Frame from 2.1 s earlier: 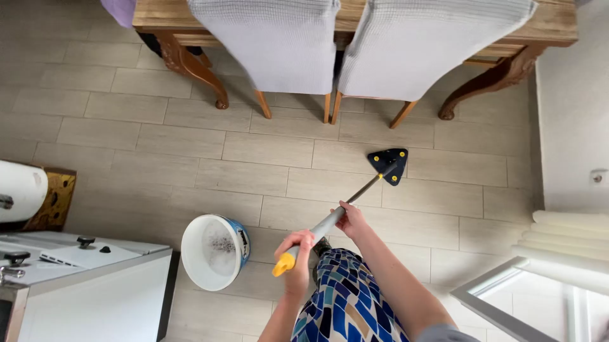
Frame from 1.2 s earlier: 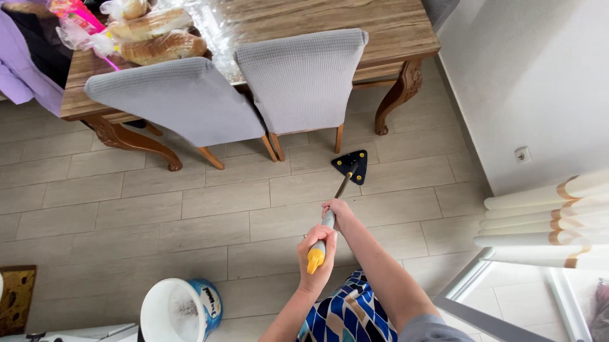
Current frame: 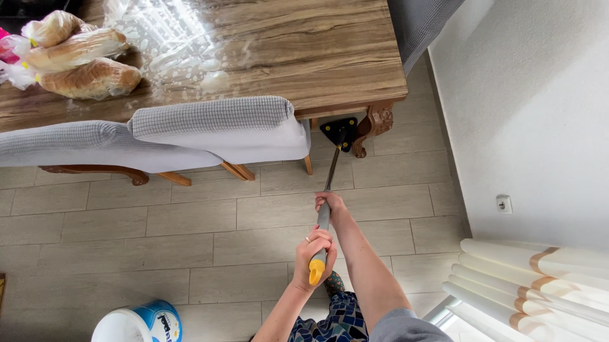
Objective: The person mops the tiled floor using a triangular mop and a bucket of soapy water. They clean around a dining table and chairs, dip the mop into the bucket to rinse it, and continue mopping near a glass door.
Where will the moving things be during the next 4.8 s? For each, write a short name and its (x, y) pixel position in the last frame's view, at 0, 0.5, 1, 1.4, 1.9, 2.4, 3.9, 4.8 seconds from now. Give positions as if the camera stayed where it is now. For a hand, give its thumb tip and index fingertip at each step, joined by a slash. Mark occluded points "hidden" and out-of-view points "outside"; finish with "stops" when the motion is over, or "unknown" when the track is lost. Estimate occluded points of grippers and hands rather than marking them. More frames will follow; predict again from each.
triangular black mop with grey and yellow handle: (327, 188) (336, 162) (322, 200) (304, 250) (326, 285) (337, 256) (491, 147) (519, 68)
left hand: (333, 244)/(329, 254) (343, 203)/(337, 212) (326, 255)/(321, 268) (268, 310)/(262, 319) outside (300, 318)/(295, 330) (547, 192)/(534, 200) (584, 77)/(572, 87)
right hand: (315, 195)/(323, 195) (323, 172)/(327, 173) (308, 208)/(308, 205) (283, 247)/(283, 246) (302, 274)/(305, 276) (313, 253)/(316, 253) (447, 171)/(454, 173) (469, 110)/(478, 110)

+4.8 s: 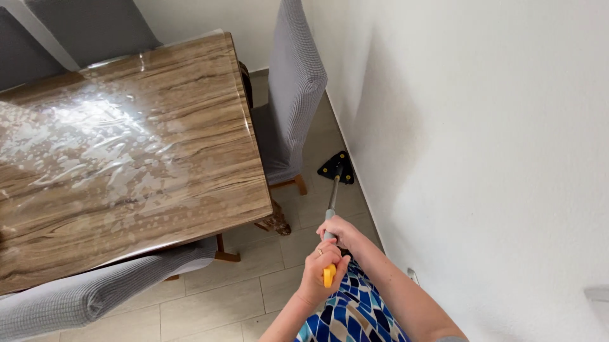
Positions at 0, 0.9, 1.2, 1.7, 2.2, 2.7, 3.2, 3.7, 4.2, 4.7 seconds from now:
triangular black mop with grey and yellow handle: (330, 212) (331, 203) (325, 221) (329, 166) (330, 102) (335, 66) (337, 78) (337, 84) (332, 131) (317, 191)
left hand: (348, 257)/(339, 268) (346, 248)/(338, 260) (337, 276)/(328, 285) (345, 203)/(339, 210) (353, 122)/(346, 126) (361, 76)/(357, 80) (371, 86)/(366, 90) (372, 94)/(366, 103) (364, 151)/(355, 162) (344, 233)/(334, 243)
right hand: (318, 233)/(322, 237) (320, 238)/(323, 227) (313, 253)/(320, 240) (321, 196)/(323, 192) (323, 130)/(326, 129) (330, 88)/(328, 90) (336, 102)/(336, 98) (338, 109)/(336, 111) (331, 160)/(331, 160) (317, 214)/(317, 216)

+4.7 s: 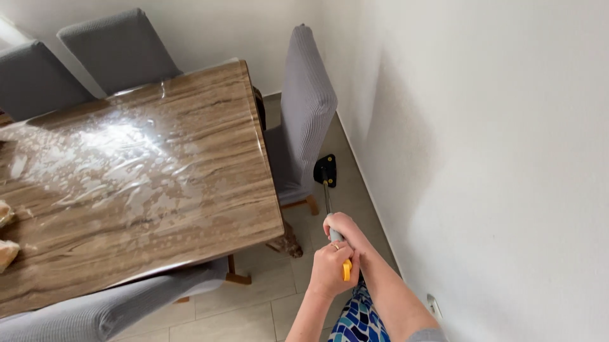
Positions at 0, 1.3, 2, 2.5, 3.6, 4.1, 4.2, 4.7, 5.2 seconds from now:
triangular black mop with grey and yellow handle: (328, 211) (281, 249) (284, 275) (276, 340) outside outside outside outside (267, 337)
left hand: (357, 254)/(347, 265) (259, 281)/(258, 294) (231, 304)/(233, 320) outside outside outside outside outside outside
right hand: (329, 235)/(328, 237) (282, 231)/(286, 236) (291, 260)/(292, 258) (288, 311)/(292, 313) outside outside outside (266, 331)/(275, 331) (280, 303)/(282, 295)

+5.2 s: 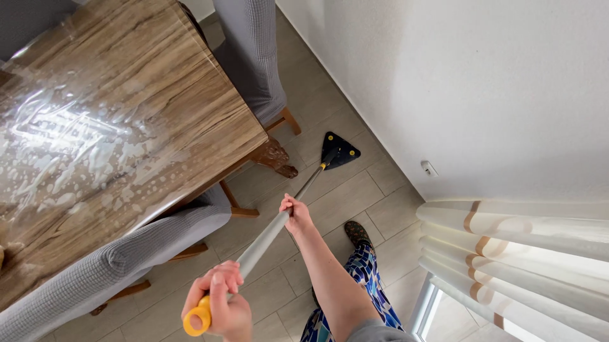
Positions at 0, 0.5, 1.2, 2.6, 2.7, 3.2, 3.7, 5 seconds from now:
triangular black mop with grey and yellow handle: (282, 219) (274, 252) (315, 314) (273, 306) (278, 314) outside outside (187, 335)
left hand: (212, 280)/(229, 294) (157, 304)/(178, 318) outside outside outside outside outside outside
right hand: (287, 198)/(287, 193) (285, 227)/(285, 223) (331, 276)/(335, 276) (275, 269)/(276, 270) (280, 275)/(283, 279) (319, 315)/(318, 316) outside (215, 286)/(223, 286)

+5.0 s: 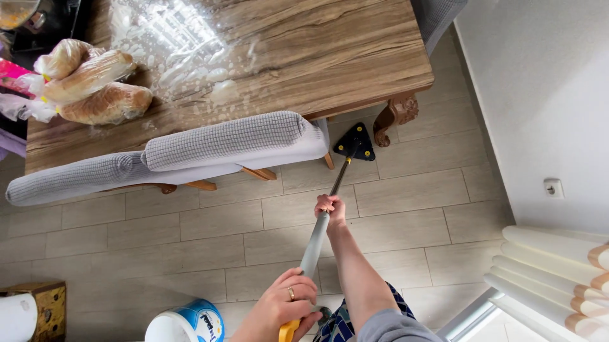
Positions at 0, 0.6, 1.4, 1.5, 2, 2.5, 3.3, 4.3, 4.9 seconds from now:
triangular black mop with grey and yellow handle: (323, 220) (315, 196) (348, 195) (349, 195) (368, 181) (370, 172) (338, 193) (308, 319) outside
left hand: (323, 313)/(302, 319) (290, 276)/(280, 280) (372, 257)/(345, 265) (369, 255)/(348, 262) (400, 225)/(386, 239) (405, 207)/(398, 222) (339, 226)/(334, 249) outside outside
right hand: (328, 200)/(332, 204) (328, 179)/(330, 183) (337, 179)/(348, 182) (340, 176)/(349, 180) (352, 171)/(358, 170) (352, 169)/(359, 167) (330, 180)/(333, 180) (311, 278)/(313, 278) (361, 310)/(365, 312)

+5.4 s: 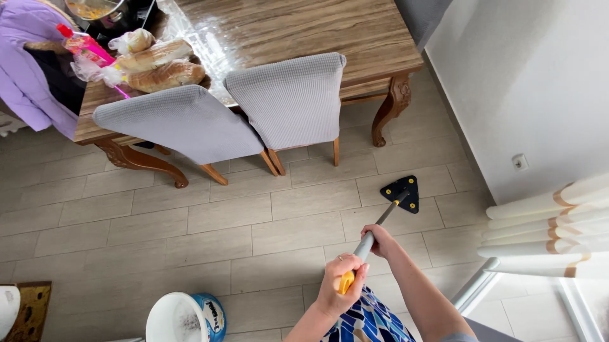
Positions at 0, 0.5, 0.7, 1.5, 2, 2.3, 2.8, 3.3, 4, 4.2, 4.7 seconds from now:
triangular black mop with grey and yellow handle: (368, 238) (321, 216) (300, 216) (228, 234) (226, 240) (213, 245) (204, 217) (185, 204) (235, 225) (268, 225) (353, 210)
left hand: (367, 267)/(361, 277) (317, 232)/(315, 247) (288, 229)/(289, 246) (201, 256)/(204, 265) (196, 260)/(197, 277) (175, 275)/(174, 296) (176, 217)/(177, 235) (124, 192)/(133, 210) (145, 234)/(156, 248) (190, 230)/(199, 244) (307, 199)/(310, 214)
right hand: (362, 235)/(365, 234) (319, 220)/(321, 220) (299, 223)/(303, 221) (233, 237)/(230, 241) (231, 235)/(237, 235) (221, 239)/(227, 237) (211, 214)/(217, 214) (193, 208)/(198, 205) (241, 222)/(246, 222) (273, 220)/(276, 220) (351, 207)/(354, 209)

